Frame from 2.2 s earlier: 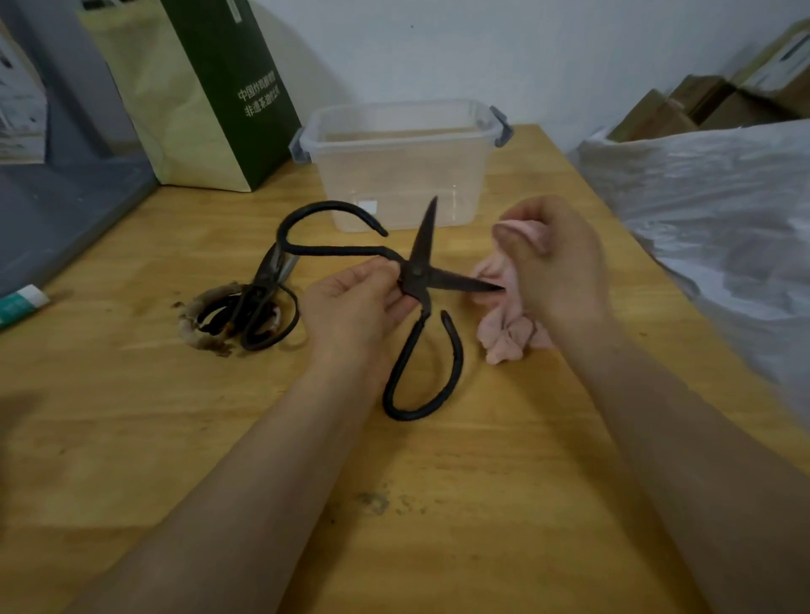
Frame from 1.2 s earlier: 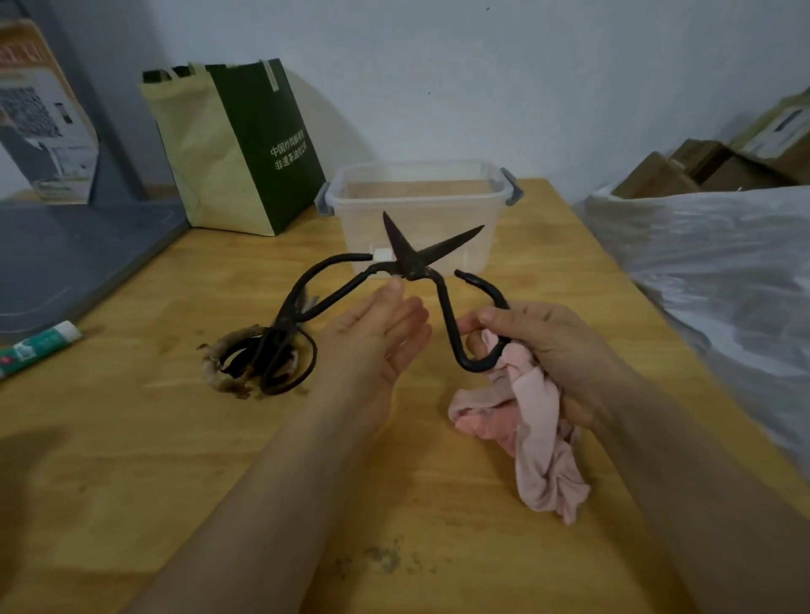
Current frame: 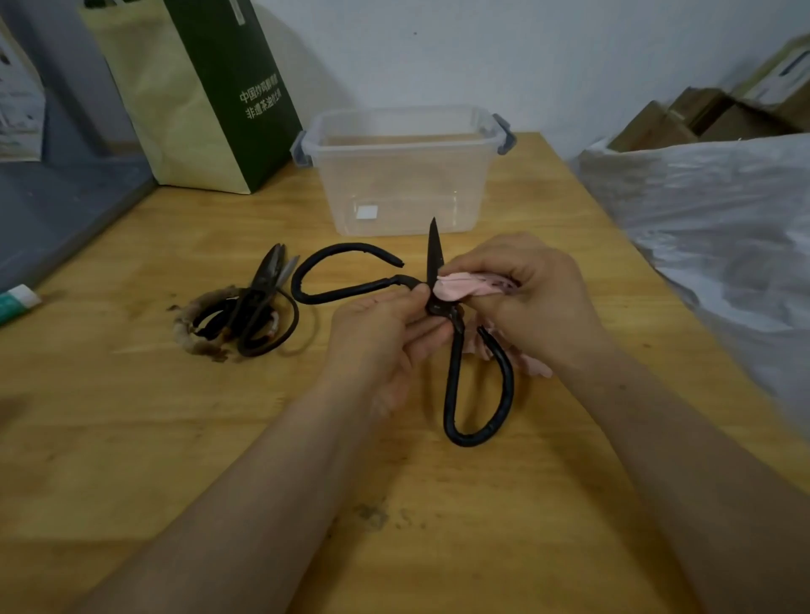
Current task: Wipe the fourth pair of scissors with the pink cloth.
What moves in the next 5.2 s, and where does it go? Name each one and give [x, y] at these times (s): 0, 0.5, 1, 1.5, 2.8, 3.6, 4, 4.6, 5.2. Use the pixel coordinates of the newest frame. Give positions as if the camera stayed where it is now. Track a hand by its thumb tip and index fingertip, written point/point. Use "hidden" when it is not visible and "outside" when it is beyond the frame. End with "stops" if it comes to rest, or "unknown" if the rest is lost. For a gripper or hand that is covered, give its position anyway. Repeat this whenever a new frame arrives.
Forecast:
large black iron scissors: [437, 304] [426, 303] [424, 303] [426, 295] [425, 302] [433, 289] [429, 288] [427, 299] [422, 306]
pink cloth: [478, 297] [459, 326] [438, 312] [444, 308] [483, 340] [472, 302] [507, 319] [447, 296] [514, 278]
left hand: [430, 294]/[436, 291] [417, 294]/[428, 296] [417, 297]/[430, 294] [424, 295]/[436, 294] [412, 292]/[423, 292] [420, 283]/[432, 280] [417, 284]/[427, 283] [419, 297]/[435, 295] [418, 303]/[429, 300]
right hand: [456, 287]/[438, 263] [432, 330]/[419, 295] [427, 287]/[427, 288] [421, 305]/[417, 285] [443, 319]/[437, 314] [452, 287]/[449, 277] [463, 260]/[461, 247] [436, 282]/[432, 287] [434, 296]/[429, 295]

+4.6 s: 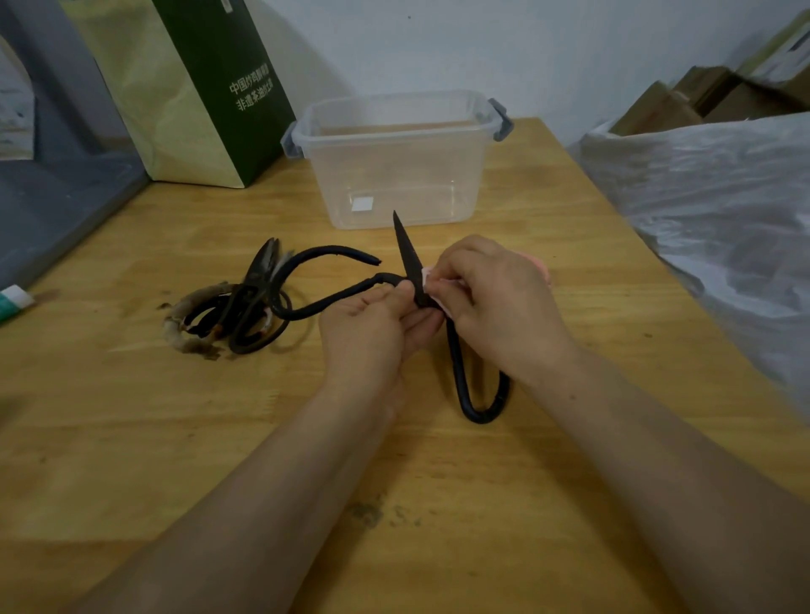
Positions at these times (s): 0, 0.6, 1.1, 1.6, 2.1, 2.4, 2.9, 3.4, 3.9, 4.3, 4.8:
large black iron scissors: [420, 291] [415, 299] [416, 300] [420, 296] [399, 282] [403, 282] [412, 285] [416, 285] [396, 279] [403, 279] [425, 292]
pink cloth: [440, 289] [510, 269] [512, 271] [446, 298] [513, 315] [497, 302] [458, 323] [458, 320] [544, 321] [541, 326] [437, 292]
left hand: [412, 289]/[428, 288] [412, 295]/[422, 292] [412, 295]/[424, 295] [407, 291]/[411, 293] [385, 279]/[385, 277] [389, 276]/[393, 274] [399, 276]/[413, 278] [403, 275]/[420, 274] [380, 270]/[375, 270] [390, 269]/[390, 268] [415, 281]/[436, 280]
right hand: [429, 274]/[426, 279] [428, 289]/[424, 287] [413, 285]/[411, 282] [446, 295]/[439, 300] [486, 320]/[503, 288] [485, 269]/[480, 267] [417, 296]/[423, 289] [437, 281]/[438, 280] [520, 237]/[498, 234] [491, 290]/[489, 292] [421, 282]/[418, 276]

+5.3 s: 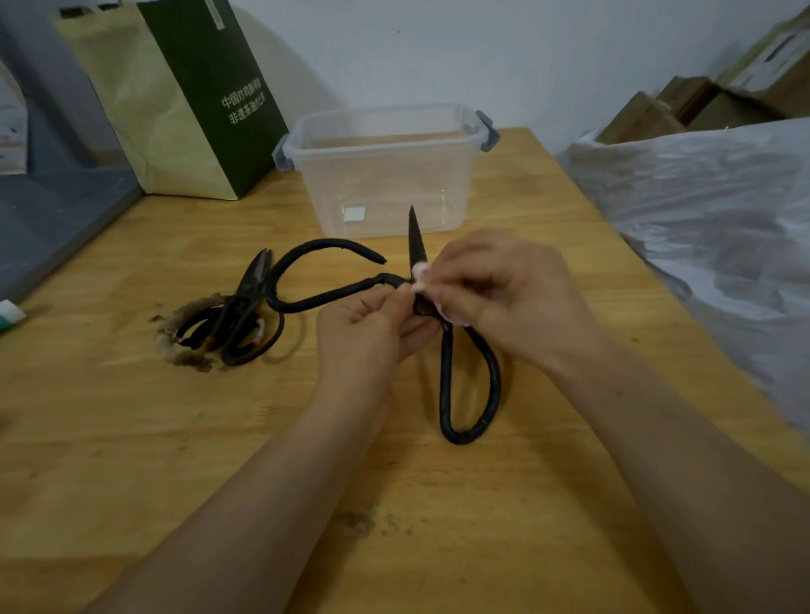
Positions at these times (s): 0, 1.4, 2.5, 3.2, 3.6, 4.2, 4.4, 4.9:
large black iron scissors: [424, 300] [458, 300] [445, 313] [438, 299] [434, 299] [427, 290] stops
pink cloth: [433, 291] [526, 341] [451, 279] [490, 315] [485, 323] [482, 305] [473, 321] [484, 326]
left hand: [412, 287]/[437, 292] [458, 315]/[466, 320] [457, 334]/[463, 321] [445, 313]/[457, 298] [441, 312]/[453, 302] [433, 305]/[444, 298] [438, 311]/[450, 299] [425, 309]/[423, 295]
right hand: [428, 283]/[423, 277] [467, 264]/[468, 274] [437, 281]/[435, 266] [453, 307]/[455, 282] [451, 315]/[442, 285] [472, 239]/[470, 272] [440, 289]/[440, 301] [455, 287]/[465, 309]

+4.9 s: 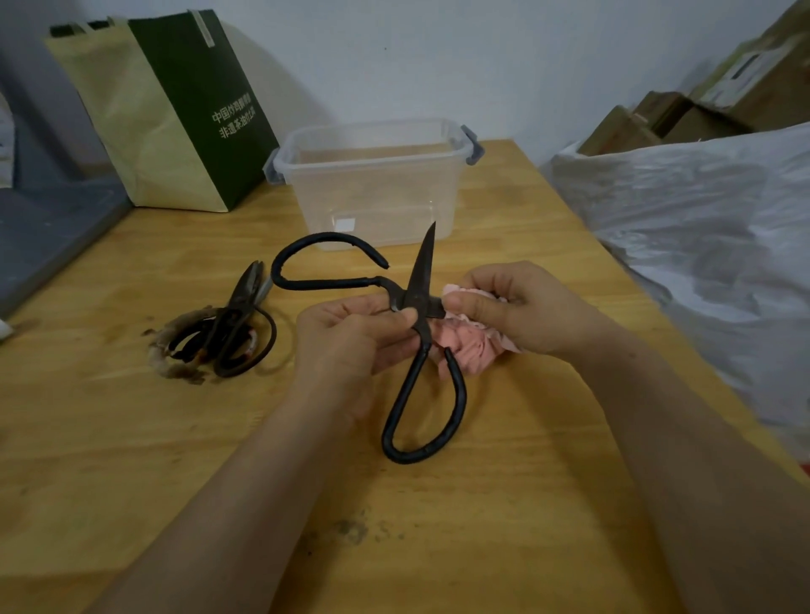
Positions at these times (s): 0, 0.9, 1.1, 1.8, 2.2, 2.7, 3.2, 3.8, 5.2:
large black iron scissors: [416, 304] [410, 296] [402, 299] [392, 313] [388, 308] [384, 300] [406, 305] [414, 304] [405, 302]
pink cloth: [471, 334] [458, 324] [487, 328] [392, 296] [404, 328] [387, 306] [462, 327] [464, 332] [507, 267]
left hand: [414, 319]/[412, 305] [412, 309]/[420, 288] [403, 309]/[405, 294] [385, 307]/[404, 303] [375, 305]/[385, 306] [376, 305]/[400, 295] [394, 292]/[414, 299] [408, 298]/[415, 291] [394, 298]/[403, 294]
right hand: [443, 297]/[452, 318] [418, 302]/[421, 300] [457, 299]/[461, 301] [390, 298]/[387, 294] [409, 339]/[395, 330] [386, 322]/[374, 303] [423, 290]/[409, 283] [430, 255]/[432, 294] [498, 202]/[474, 235]

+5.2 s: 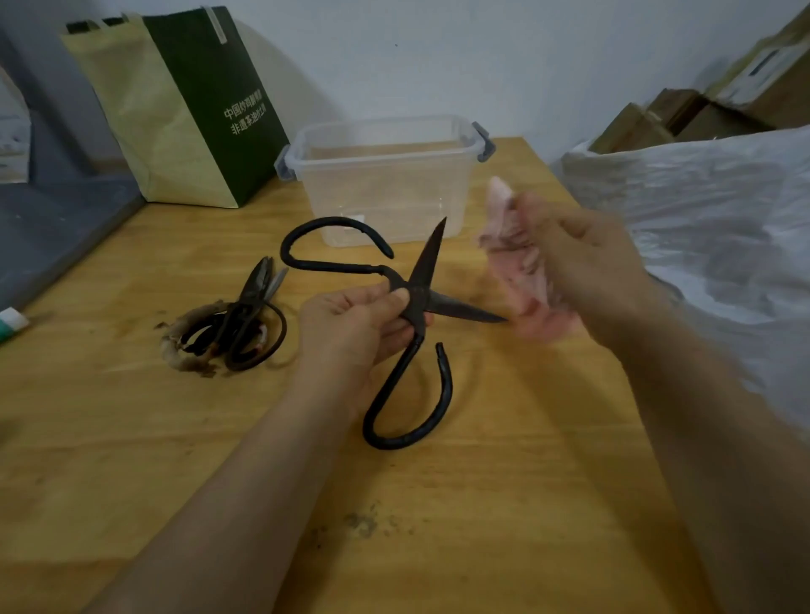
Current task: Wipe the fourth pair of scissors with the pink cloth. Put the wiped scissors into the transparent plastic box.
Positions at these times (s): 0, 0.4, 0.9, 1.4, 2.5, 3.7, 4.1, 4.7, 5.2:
large black iron scissors: [415, 299] [422, 300] [382, 263] [410, 197] [478, 231] [394, 136] [393, 242] [393, 253] [393, 253]
pink cloth: [521, 263] [447, 293] [502, 297] stops
bunch of scissors: [228, 328] [228, 328] [228, 328] [228, 328] [228, 328] [228, 328] [228, 328] [222, 318] [170, 322]
transparent plastic box: [385, 178] [385, 178] [385, 178] [385, 178] [385, 178] [404, 206] [380, 212] stops
left hand: [405, 294]/[413, 290] [424, 316]/[441, 294] [385, 287]/[389, 266] [358, 206]/[383, 225] [319, 215]/[381, 255] [361, 205]/[365, 170] [232, 239]/[221, 233] [207, 347]/[194, 337] [148, 318]/[153, 320]
right hand: [511, 199]/[486, 231] [432, 279]/[420, 270] [511, 244]/[502, 248] [461, 234]/[435, 250] [433, 245]/[428, 233] [385, 126]/[389, 135] [399, 228]/[401, 234] [235, 320]/[253, 320] [141, 331]/[190, 314]

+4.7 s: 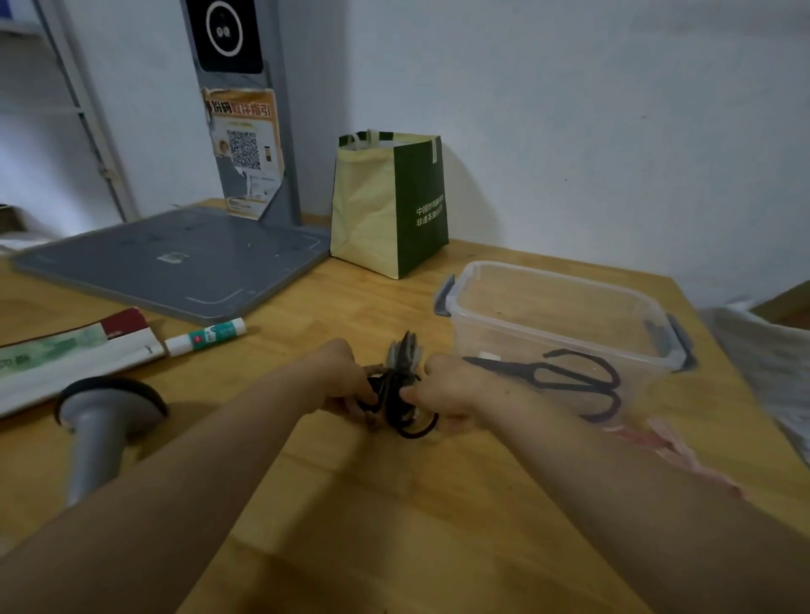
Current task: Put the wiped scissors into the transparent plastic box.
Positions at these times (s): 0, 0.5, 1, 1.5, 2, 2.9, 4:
bunch of scissors: [396, 386] [376, 385] [510, 250] [628, 276] [576, 362] [580, 375] [580, 375]
small black-handled scissors: hidden hidden [385, 412] [385, 412] [385, 412] [389, 406] [572, 343]
left hand: [370, 401]/[359, 388] [350, 370]/[348, 371] [433, 268]/[461, 250] [553, 324]/[559, 303] [538, 336]/[555, 333] [396, 429]/[369, 407] [523, 331]/[524, 314]
right hand: [403, 390]/[417, 395] [348, 382]/[375, 375] [474, 240]/[475, 241] [595, 283]/[596, 274] [561, 362]/[545, 361] [428, 388]/[423, 390] [554, 330]/[560, 330]

